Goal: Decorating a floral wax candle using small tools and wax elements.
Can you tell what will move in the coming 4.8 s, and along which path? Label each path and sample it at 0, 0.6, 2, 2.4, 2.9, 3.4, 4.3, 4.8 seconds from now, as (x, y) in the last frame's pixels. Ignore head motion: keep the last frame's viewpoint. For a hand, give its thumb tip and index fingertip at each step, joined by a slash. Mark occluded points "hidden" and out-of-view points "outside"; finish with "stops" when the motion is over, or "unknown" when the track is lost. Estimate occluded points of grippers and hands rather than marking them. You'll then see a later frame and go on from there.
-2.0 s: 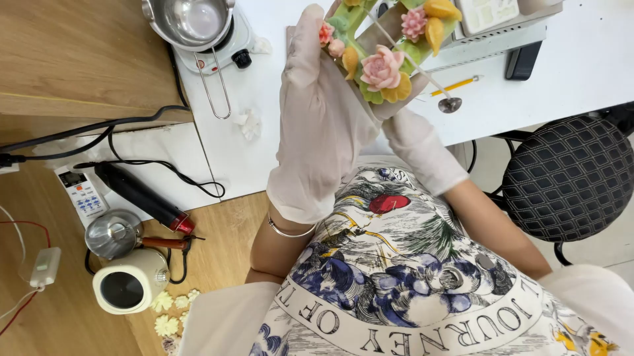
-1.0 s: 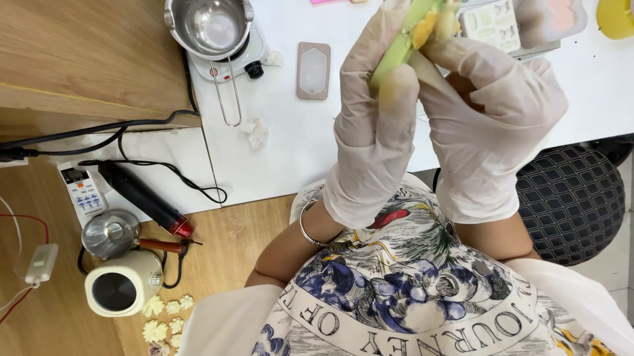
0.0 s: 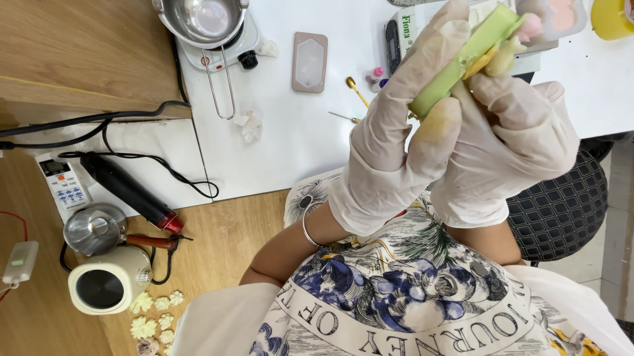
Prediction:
green floral wax candle with wick: (468, 59) (472, 61) (479, 61) (479, 63) (477, 57) (468, 49) (477, 50) (441, 38)
left hand: (445, 111)/(433, 64) (449, 122)/(436, 69) (350, 112)/(341, 90) (411, 91)/(399, 53) (449, 98)/(433, 50) (450, 99)/(431, 61) (455, 107)/(439, 61) (428, 83)/(414, 54)
right hand: (455, 77)/(471, 81) (459, 76)/(468, 82) (463, 88)/(480, 78) (452, 97)/(468, 94) (464, 93)/(468, 92) (456, 75)/(472, 76) (456, 70)/(472, 71) (431, 65)/(451, 60)

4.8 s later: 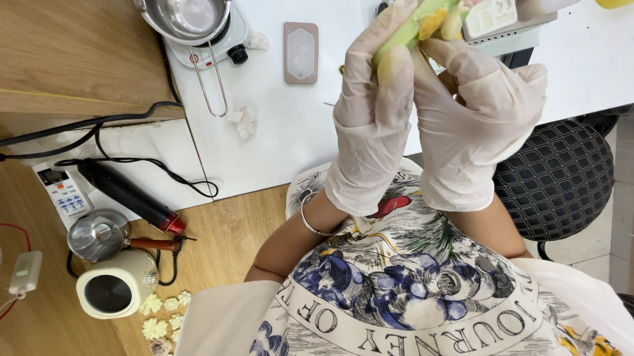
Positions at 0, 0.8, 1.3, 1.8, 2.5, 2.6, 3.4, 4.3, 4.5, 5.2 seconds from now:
green floral wax candle with wick: (418, 25) (402, 25) (417, 29) (446, 37) (468, 43) (468, 43) (455, 42) (459, 46) (458, 48) (449, 46)
left hand: (408, 72)/(391, 43) (415, 68)/(382, 24) (420, 65)/(398, 25) (441, 69)/(424, 39) (445, 75)/(442, 39) (443, 75)/(440, 38) (440, 74)/(434, 36) (441, 92)/(433, 56) (441, 95)/(434, 64) (436, 76)/(424, 55)
right hand: (410, 53)/(430, 47) (408, 43)/(413, 33) (426, 43)/(418, 36) (461, 40)/(443, 24) (467, 48)/(452, 37) (467, 47)/(453, 37) (458, 60)/(444, 42) (461, 63)/(449, 61) (462, 64)/(451, 50) (441, 63)/(437, 54)

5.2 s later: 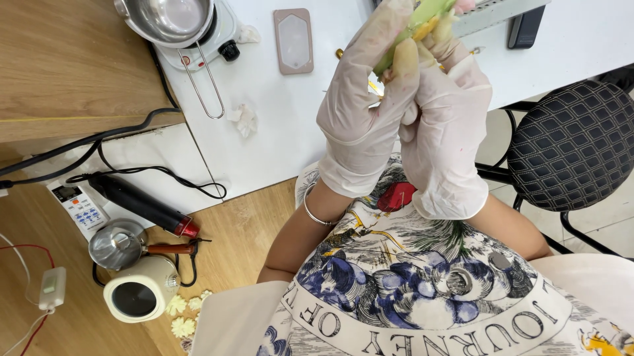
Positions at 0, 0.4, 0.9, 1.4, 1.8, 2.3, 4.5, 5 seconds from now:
green floral wax candle with wick: (421, 27) (419, 27) (431, 27) (432, 28) (397, 20) (391, 71) (409, 139) (418, 159)
left hand: (411, 61)/(394, 41) (412, 68)/(392, 33) (418, 70)/(401, 45) (414, 67)/(403, 26) (387, 36)/(376, 15) (361, 31)/outside (410, 136)/(425, 114) (417, 162)/(429, 135)
right hand: (415, 46)/(411, 35) (420, 47)/(410, 32) (429, 43)/(420, 26) (428, 46)/(418, 27) (415, 49)/(403, 42) (430, 62)/(411, 45) unknown

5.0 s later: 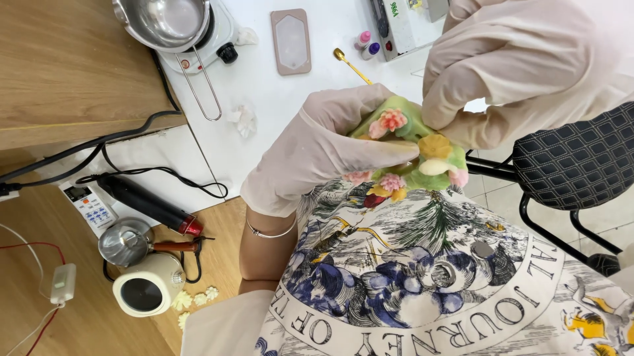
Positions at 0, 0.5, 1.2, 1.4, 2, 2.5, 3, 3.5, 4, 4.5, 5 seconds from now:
green floral wax candle with wick: (411, 146) (401, 137) (357, 14) (361, 10) (365, 12) (379, 24) (356, 15) (371, 31) (361, 31) (358, 8) (373, 9)
left hand: (409, 150)/(422, 123) (401, 159)/(413, 116) (328, 28)/(335, 12) (350, 46)/(337, 23) (348, 57)/(332, 35) (365, 72)/(340, 51) (338, 55)/(325, 37) (315, 55)/(337, 52) (318, 44)/(330, 22) (347, 47)/(336, 28) (379, 48)/(345, 34)

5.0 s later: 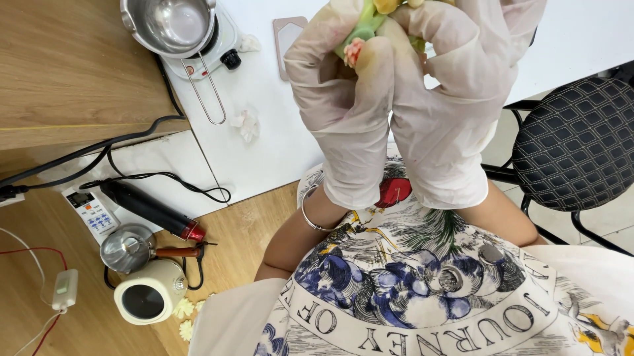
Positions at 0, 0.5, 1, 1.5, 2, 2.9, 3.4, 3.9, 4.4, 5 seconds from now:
green floral wax candle with wick: (374, 22) (406, 20) (460, 14) (470, 15) (479, 18) (404, 40) (389, 56) (414, 63) (414, 58) (419, 55)
left hand: (380, 58)/(347, 45) (402, 74)/(374, 51) (440, 104)/(410, 47) (423, 104)/(392, 45) (428, 106)/(391, 31) (431, 158)/outside (461, 128)/outside (421, 100)/(406, 1) (394, 83)/(402, 10) (399, 78)/(397, 4)
right hand: (392, 38)/(404, 38) (409, 37)/(417, 28) (424, 107)/(423, 82) (446, 101)/(438, 91) (457, 120)/(445, 106) (417, 55)/(417, 35) (439, 34)/(443, 18) (467, 73)/(455, 42) (440, 61)/(423, 51) (449, 57)/(440, 53)

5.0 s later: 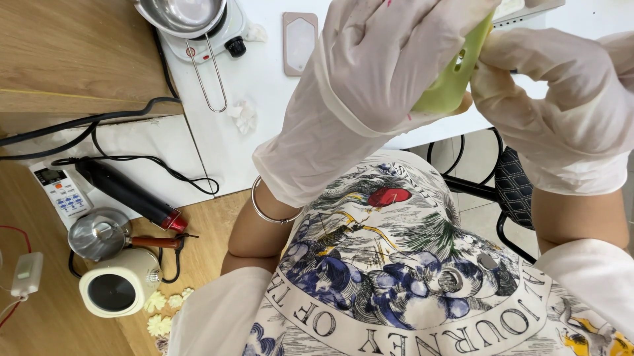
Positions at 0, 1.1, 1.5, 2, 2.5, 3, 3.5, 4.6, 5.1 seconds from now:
green floral wax candle with wick: (458, 64) (462, 67) (467, 73) (474, 66) (460, 57) (470, 69) (455, 57) (447, 46) (445, 42)
left hand: (433, 84)/(457, 10) (434, 82)/(470, 8) (432, 69)/(484, 11) (419, 76)/(452, 21) (437, 95)/(436, 13) (433, 80)/(475, 10) (447, 106)/(420, 10) (435, 86)/outside (438, 82)/outside
right hand: (482, 70)/(476, 65) (491, 83)/(487, 63) (489, 61)/(473, 46) (512, 59)/(499, 45) (508, 76)/(502, 47) (501, 73)/(491, 66) (532, 80)/(519, 55) (586, 41)/(573, 43) unknown

